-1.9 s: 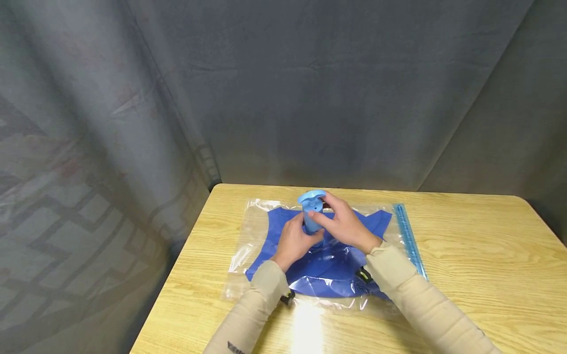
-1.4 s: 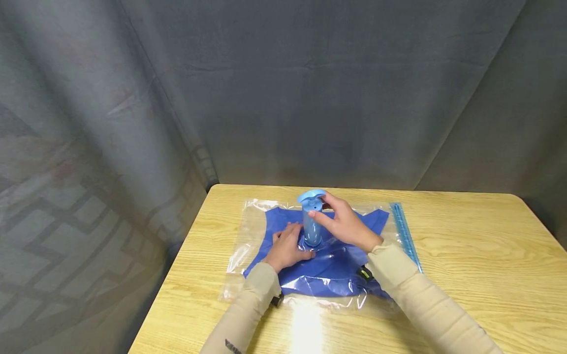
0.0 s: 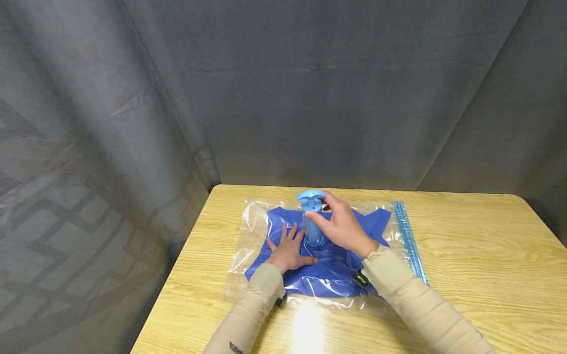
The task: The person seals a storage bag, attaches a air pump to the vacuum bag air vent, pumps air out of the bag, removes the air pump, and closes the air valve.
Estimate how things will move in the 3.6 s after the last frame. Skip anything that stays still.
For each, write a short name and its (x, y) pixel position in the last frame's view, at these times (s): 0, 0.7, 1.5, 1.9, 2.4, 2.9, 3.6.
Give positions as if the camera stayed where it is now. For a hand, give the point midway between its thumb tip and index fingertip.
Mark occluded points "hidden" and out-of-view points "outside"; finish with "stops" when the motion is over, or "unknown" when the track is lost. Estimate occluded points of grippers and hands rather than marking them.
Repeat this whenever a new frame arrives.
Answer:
right hand: (312, 207) (313, 208) (313, 197) (315, 199) (316, 199) (314, 199) (319, 189)

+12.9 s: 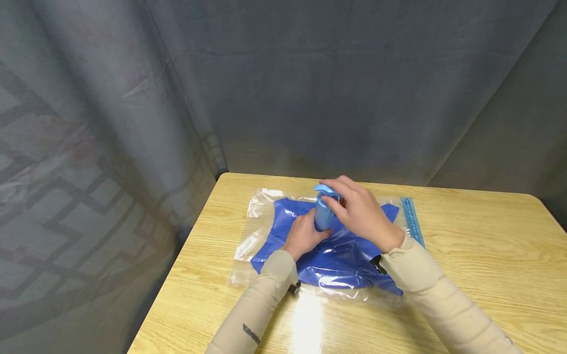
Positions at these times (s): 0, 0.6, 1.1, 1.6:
right hand: (324, 193) (327, 196) (327, 196) (330, 181)

